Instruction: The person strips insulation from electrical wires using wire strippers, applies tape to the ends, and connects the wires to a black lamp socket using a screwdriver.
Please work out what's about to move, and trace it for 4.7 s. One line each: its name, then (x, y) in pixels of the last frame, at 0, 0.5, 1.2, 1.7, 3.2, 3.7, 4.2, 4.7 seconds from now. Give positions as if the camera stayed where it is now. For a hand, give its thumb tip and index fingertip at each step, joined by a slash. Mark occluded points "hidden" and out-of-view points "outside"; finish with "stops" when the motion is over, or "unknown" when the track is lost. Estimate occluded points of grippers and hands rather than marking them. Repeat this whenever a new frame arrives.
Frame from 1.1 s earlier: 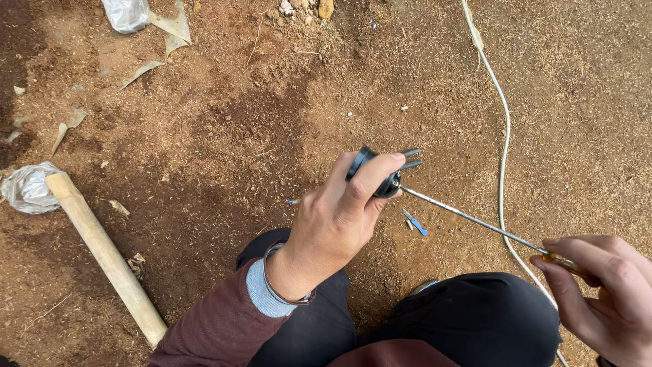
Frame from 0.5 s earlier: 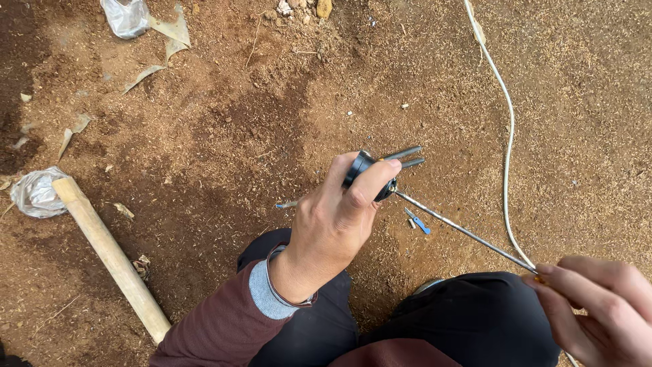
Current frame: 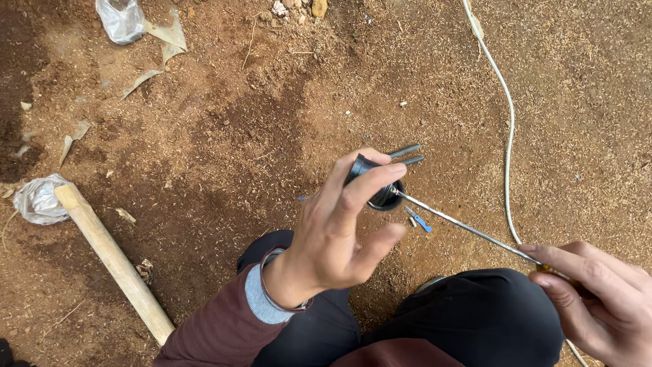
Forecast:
black lamp socket: (367, 175) (363, 212) (366, 218) (357, 247) (358, 248) (379, 195) (384, 188) (384, 176)
long screwdriver with amber handle: (494, 242) (483, 261) (486, 272) (475, 293) (463, 299) (520, 191) (462, 138) (453, 153)
black socket cap with short cable: (387, 197) (402, 203) (400, 215) (376, 235) (377, 237) (408, 236) (412, 218) (425, 209)
left hand: (394, 220)/(386, 174) (361, 230)/(366, 182) (364, 229)/(370, 193) (352, 234)/(363, 224) (354, 235)/(363, 226) (356, 155)/(383, 165) (351, 161)/(377, 162) (350, 144)/(387, 151)
right hand: (533, 275)/(534, 242) (522, 280)/(519, 262) (517, 291)/(517, 269) (508, 305)/(498, 283) (508, 327)/(486, 316) (482, 205)/(478, 194) (415, 206)/(424, 181) (422, 193)/(427, 173)

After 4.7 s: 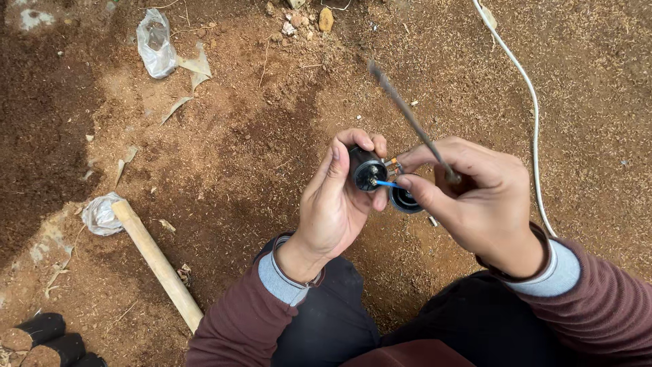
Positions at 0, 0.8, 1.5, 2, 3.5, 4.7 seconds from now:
black lamp socket: (367, 169) (373, 178) (369, 175) (376, 180) (375, 158) (343, 166)
long screwdriver with amber handle: (428, 143) (376, 239) (392, 161) (411, 139) (463, 128) (443, 233)
black socket cap with short cable: (406, 198) (406, 213) (398, 158) (405, 154) (339, 179) (337, 190)
left hand: (334, 143)/(367, 146) (346, 148)/(379, 152) (365, 187)/(365, 162) (384, 203)/(370, 162) (357, 171)/(364, 138) (310, 165)/(323, 149)
right hand: (403, 183)/(405, 163) (402, 194)/(402, 179) (400, 178)/(403, 161) (402, 179)/(404, 170) (492, 175)/(478, 142) (487, 269)/(476, 230)

